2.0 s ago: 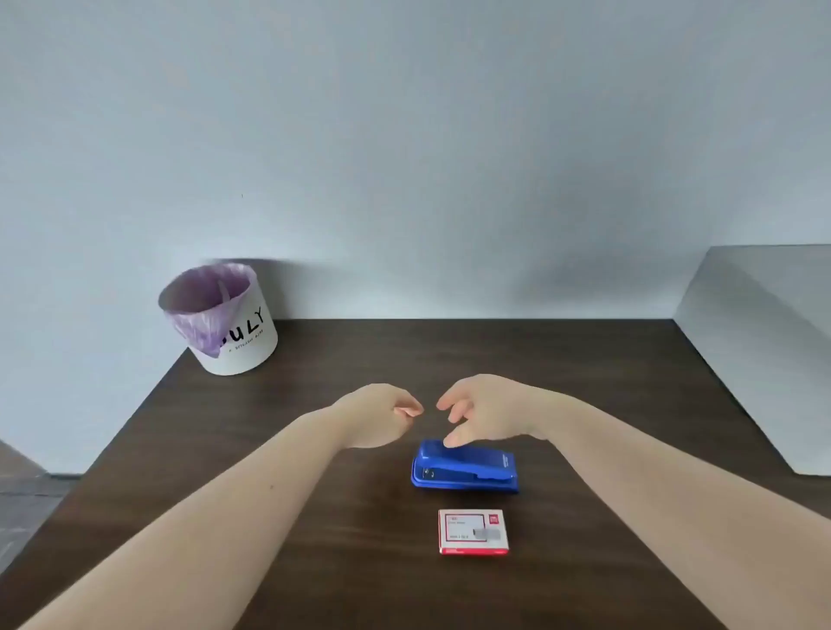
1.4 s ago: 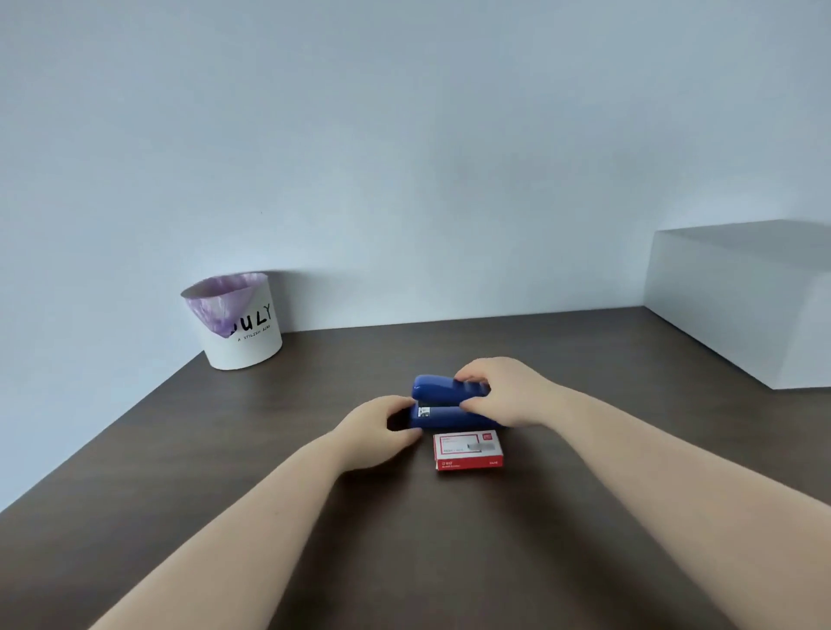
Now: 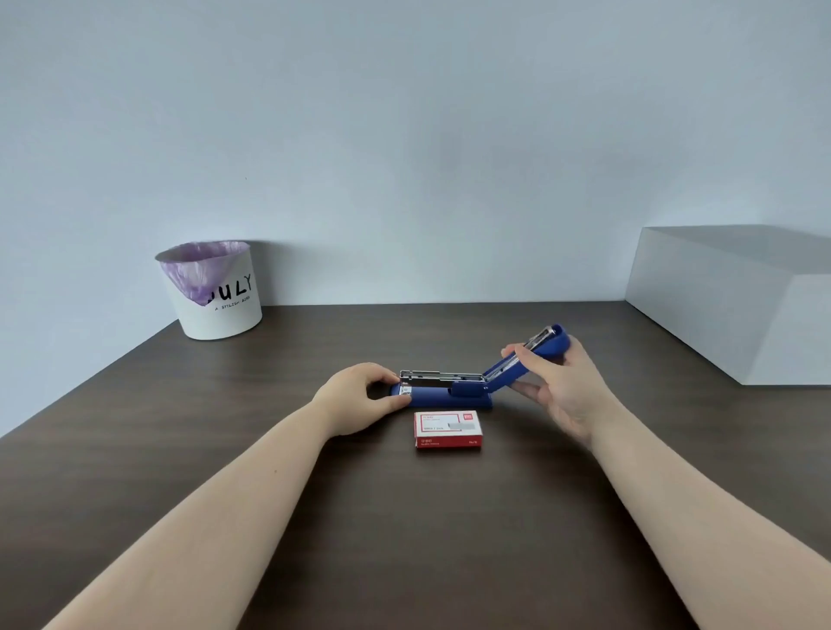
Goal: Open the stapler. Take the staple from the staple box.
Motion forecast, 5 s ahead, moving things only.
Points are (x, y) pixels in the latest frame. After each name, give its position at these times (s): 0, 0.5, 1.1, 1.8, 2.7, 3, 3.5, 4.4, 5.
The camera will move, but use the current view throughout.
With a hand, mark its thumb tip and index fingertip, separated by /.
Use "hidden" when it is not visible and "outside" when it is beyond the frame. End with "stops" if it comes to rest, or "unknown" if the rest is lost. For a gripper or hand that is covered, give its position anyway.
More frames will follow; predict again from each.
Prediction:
red and white staple box: (448, 429) (448, 429) (448, 429) (447, 426) (432, 419) (433, 420) (430, 418) (435, 418) (439, 424)
small silver staple strip: hidden hidden hidden hidden hidden (473, 430) (476, 420) (486, 386) (488, 374)
left hand: (407, 398)/(399, 385) (404, 394)/(397, 373) (410, 395)/(392, 372) (439, 443)/(434, 410) (425, 439)/(420, 407) (427, 439)/(422, 408) (425, 436)/(421, 406) (429, 437)/(423, 406) (435, 442)/(432, 411)
right hand: (517, 350)/(526, 331) (526, 381)/(532, 358) (503, 362)/(507, 358) (471, 450)/(464, 420) (474, 425)/(466, 419) (481, 427)/(482, 433) (474, 421)/(470, 417) (496, 387)/(494, 393) (498, 377)/(498, 377)

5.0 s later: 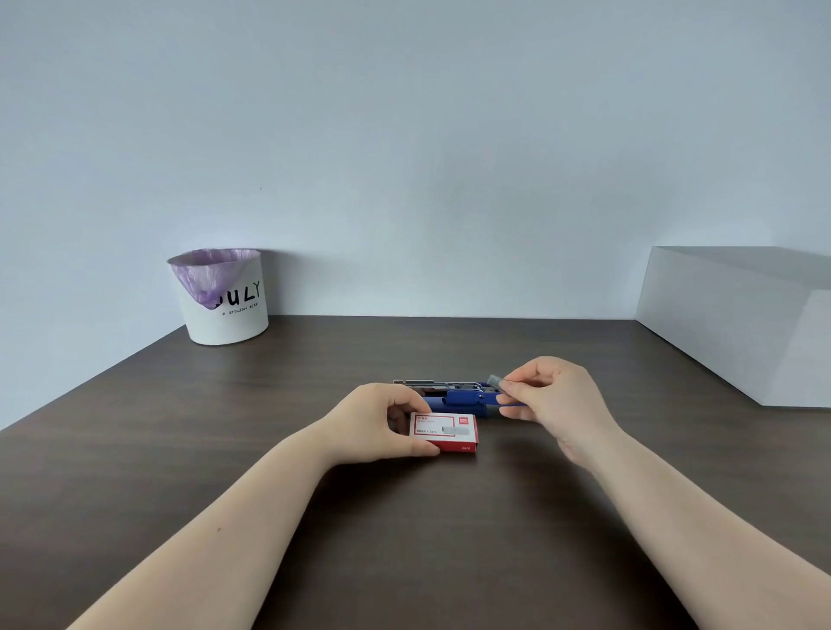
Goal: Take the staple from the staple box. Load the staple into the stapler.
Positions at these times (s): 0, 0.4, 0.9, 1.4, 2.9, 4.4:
blue stapler: (462, 397) (462, 397) (462, 397) (448, 399) (436, 399) (436, 394)
small silver staple strip: (496, 382) (512, 375) (465, 366) (453, 382) hidden hidden
left hand: (440, 449)/(437, 417) (434, 448)/(430, 404) (383, 396)/(386, 384) (393, 410)/(397, 387) stops
right hand: (505, 385)/(505, 385) (519, 379)/(518, 372) (467, 364)/(466, 354) (453, 380)/(451, 368) (449, 381)/(440, 394) (429, 383)/(422, 363)

